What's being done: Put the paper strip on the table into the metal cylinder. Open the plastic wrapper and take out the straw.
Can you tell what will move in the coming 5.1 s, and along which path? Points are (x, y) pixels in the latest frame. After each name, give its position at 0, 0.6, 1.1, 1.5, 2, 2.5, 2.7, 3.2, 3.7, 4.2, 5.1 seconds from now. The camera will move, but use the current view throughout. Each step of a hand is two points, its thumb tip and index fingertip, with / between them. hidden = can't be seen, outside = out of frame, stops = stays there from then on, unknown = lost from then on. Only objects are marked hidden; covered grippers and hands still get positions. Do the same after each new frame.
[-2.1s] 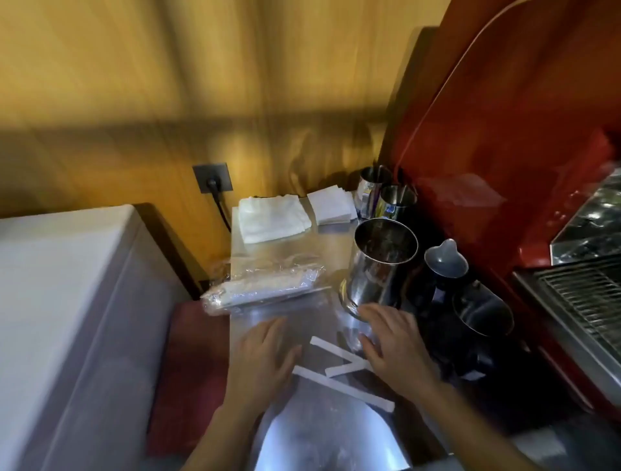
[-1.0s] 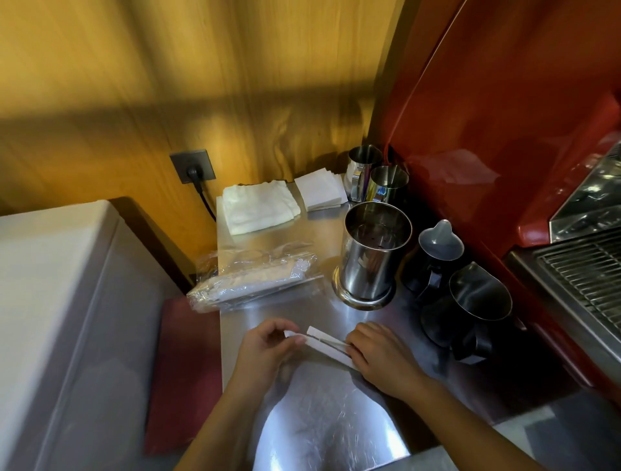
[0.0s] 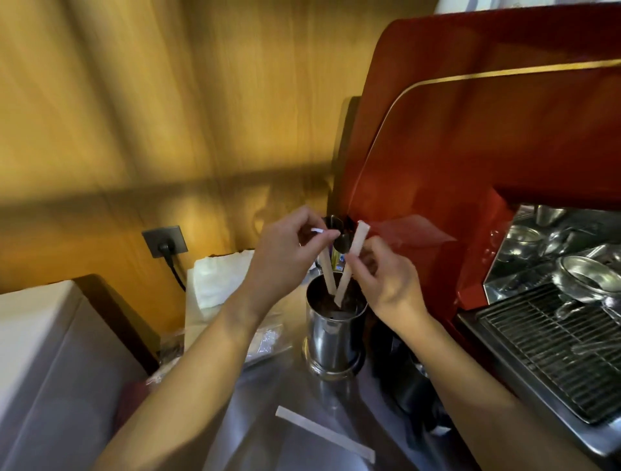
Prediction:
white paper strip: (327, 266) (325, 299) (325, 299) (325, 299) (325, 299) (325, 299) (325, 299) hidden hidden hidden hidden
white paper strip: (325, 433) (325, 433) (325, 433) (298, 422) (298, 410) (312, 270) (326, 292) hidden hidden hidden hidden
clear plastic wrapper: (254, 345) (254, 345) (254, 345) (254, 345) (254, 345) (254, 345) (254, 345) (254, 345) (210, 348) (212, 350) (201, 348)
bundle of paper-wrapped straws: (254, 345) (254, 345) (254, 345) (254, 345) (254, 345) (254, 345) (254, 345) (254, 345) (213, 351) (215, 354) (209, 360)
left hand: (337, 230)/(325, 236) (305, 268)/(297, 277) (261, 394)/(254, 390) (259, 432)/(242, 416) (258, 443)/(243, 417) (257, 434)/(243, 419) (255, 435)/(243, 419) (253, 438)/(244, 412) (221, 356)/(221, 339) (227, 397)/(235, 368) (229, 382)/(226, 352)
right hand: (346, 252)/(353, 256) (339, 275)/(343, 278) (312, 387)/(315, 382) (312, 423)/(315, 418) (305, 405)/(312, 400) (324, 257)/(326, 261) (340, 281)/(342, 285) (302, 275)/(304, 277) (244, 346)/(240, 328) (236, 333)/(240, 329) (220, 334)/(227, 339)

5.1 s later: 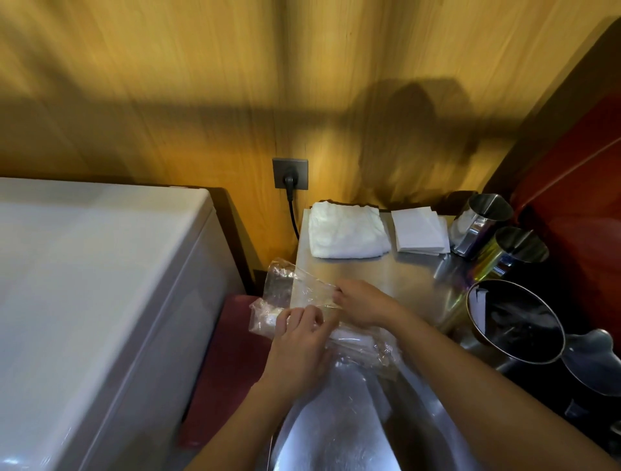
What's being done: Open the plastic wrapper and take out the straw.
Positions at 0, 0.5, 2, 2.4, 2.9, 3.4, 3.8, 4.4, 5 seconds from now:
clear plastic wrapper: (328, 320) (319, 328) (324, 310) (341, 321) (337, 309) (316, 289) (322, 266) (288, 235) (300, 224)
bundle of paper-wrapped straws: (335, 337) (322, 343) (326, 352) (342, 378) (345, 372) (348, 360) (358, 369) (362, 354) (383, 330)
left hand: (333, 352)/(336, 319) (326, 331)/(306, 340) (318, 356)/(299, 353) (308, 270)/(233, 208) (311, 231)/(309, 229) (377, 235)/(374, 235) (378, 164)/(366, 158) (405, 222)/(410, 235) (367, 163)/(378, 186)
right hand: (330, 295)/(337, 303) (337, 308)/(346, 312) (334, 289)/(329, 282) (348, 293)/(357, 292) (381, 293)/(376, 268) (374, 286)/(388, 226) (396, 292)/(398, 296) (405, 310)/(402, 310) (440, 309)/(440, 320)

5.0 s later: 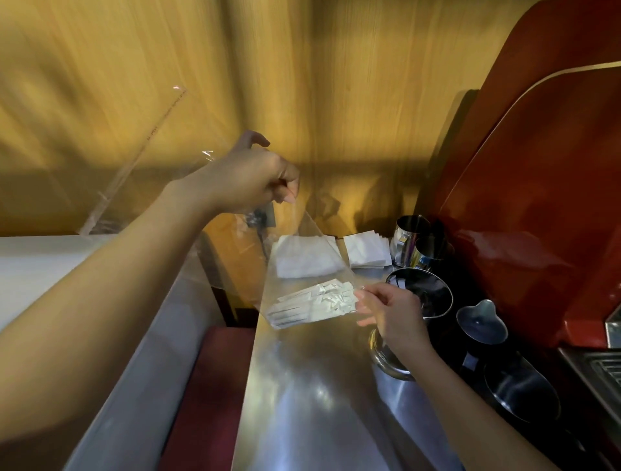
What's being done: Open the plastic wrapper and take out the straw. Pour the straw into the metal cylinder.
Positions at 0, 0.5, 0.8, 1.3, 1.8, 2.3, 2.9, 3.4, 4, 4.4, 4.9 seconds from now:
clear plastic wrapper: (247, 233) (291, 273) (297, 300) (289, 299) (292, 294) (294, 300) (327, 238) (394, 198) (473, 188) (509, 207) (553, 173)
bundle of paper-wrapped straws: (312, 304) (361, 317) (352, 325) (329, 327) (315, 335) (311, 337) (339, 297) (388, 276) (471, 282) (495, 316) (562, 306)
left hand: (281, 187)/(289, 199) (280, 212)/(283, 220) (262, 237)/(267, 244) (257, 236)/(262, 243) (260, 234)/(268, 238) (313, 261)/(310, 232) (345, 192)/(343, 190) (411, 127)/(406, 126) (509, 110)/(499, 109) (537, 126)/(529, 130) (593, 59)/(589, 53)
right hand: (358, 290)/(354, 295) (395, 271)/(390, 281) (372, 257)/(377, 273) (361, 254)/(363, 253) (372, 262)/(376, 257) (362, 269)/(372, 261) (387, 275)/(384, 273) (459, 259)/(459, 261) (578, 259)/(575, 261) outside outside

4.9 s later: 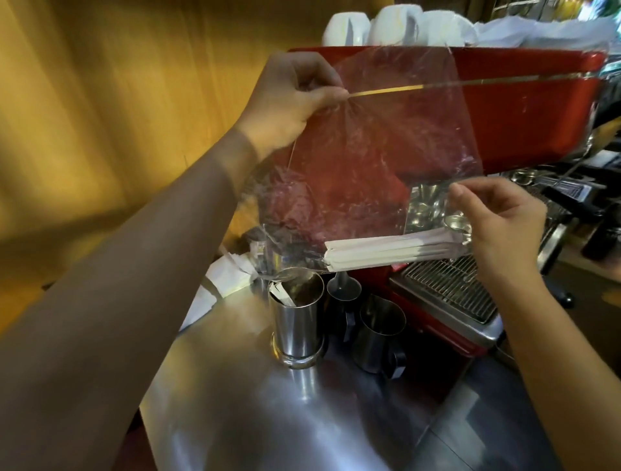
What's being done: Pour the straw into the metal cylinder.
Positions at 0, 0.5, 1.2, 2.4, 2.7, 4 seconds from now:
clear plastic wrapper: (354, 170) (360, 174) (324, 190) (296, 215) (278, 224) (257, 211)
bundle of paper-wrapped straws: (390, 250) (404, 254) (360, 263) (316, 270) (309, 270) (295, 256)
left hand: (347, 98)/(346, 95) (341, 110)/(340, 111) (283, 147)/(281, 154) (221, 197)/(221, 199) (214, 211)/(214, 216) (213, 224)/(202, 227)
right hand: (451, 182)/(454, 181) (453, 180)/(453, 182) (398, 181)/(398, 183) (355, 215)/(370, 197) (324, 248)/(329, 238) (319, 188)/(327, 215)

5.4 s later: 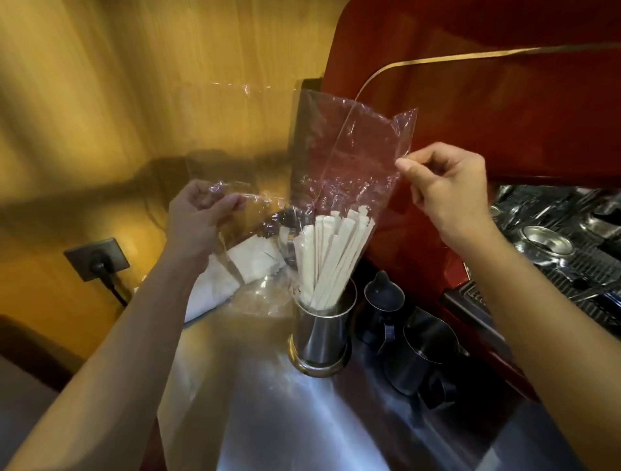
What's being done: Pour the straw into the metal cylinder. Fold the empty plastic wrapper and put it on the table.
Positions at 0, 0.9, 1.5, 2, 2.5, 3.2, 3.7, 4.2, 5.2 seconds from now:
clear plastic wrapper: (296, 189) (302, 201) (294, 195) (287, 159) (247, 160) (207, 263) (215, 301) (213, 345) (218, 345)
bundle of paper-wrapped straws: (330, 260) (338, 265) (336, 299) stops
left hand: (238, 198)/(226, 194) (281, 225)/(279, 222) (262, 215)/(265, 218) (227, 201)/(221, 196) (146, 174)/(157, 191) (89, 277)/(96, 280) (101, 339)/(116, 345) (79, 373)/(101, 372) (82, 341)/(114, 340)
right hand: (401, 153)/(404, 164) (388, 175)/(389, 187) (364, 186)/(370, 189) (386, 136)/(393, 144) (338, 145)/(350, 148) (287, 236)/(283, 234) (290, 257)/(286, 257) (288, 278)/(285, 282) (291, 267)/(300, 267)

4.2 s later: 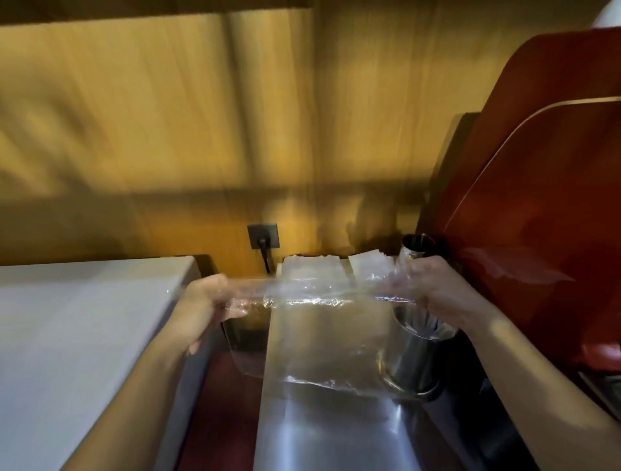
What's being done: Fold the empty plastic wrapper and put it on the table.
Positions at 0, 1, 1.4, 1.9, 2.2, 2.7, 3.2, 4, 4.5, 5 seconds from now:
clear plastic wrapper: (315, 311) (318, 312) (325, 300) (308, 291) (303, 292) (305, 291) (326, 317) (338, 376) (327, 390) (308, 353)
left hand: (240, 294)/(250, 296) (247, 273)/(261, 282) (265, 294)/(267, 294) (260, 257)/(259, 264) (247, 246)/(246, 245) (224, 248)/(287, 264) (298, 299)/(299, 293) (254, 337)/(268, 341) (326, 359)/(313, 364) (289, 339)/(287, 347)
right hand: (387, 284)/(383, 286) (392, 275)/(399, 276) (402, 288)/(404, 271) (347, 290)/(345, 262) (350, 284)/(350, 281) (355, 289)/(360, 286) (372, 309)/(368, 304) (371, 324)/(373, 319) (344, 328)/(337, 307) (325, 337)/(339, 328)

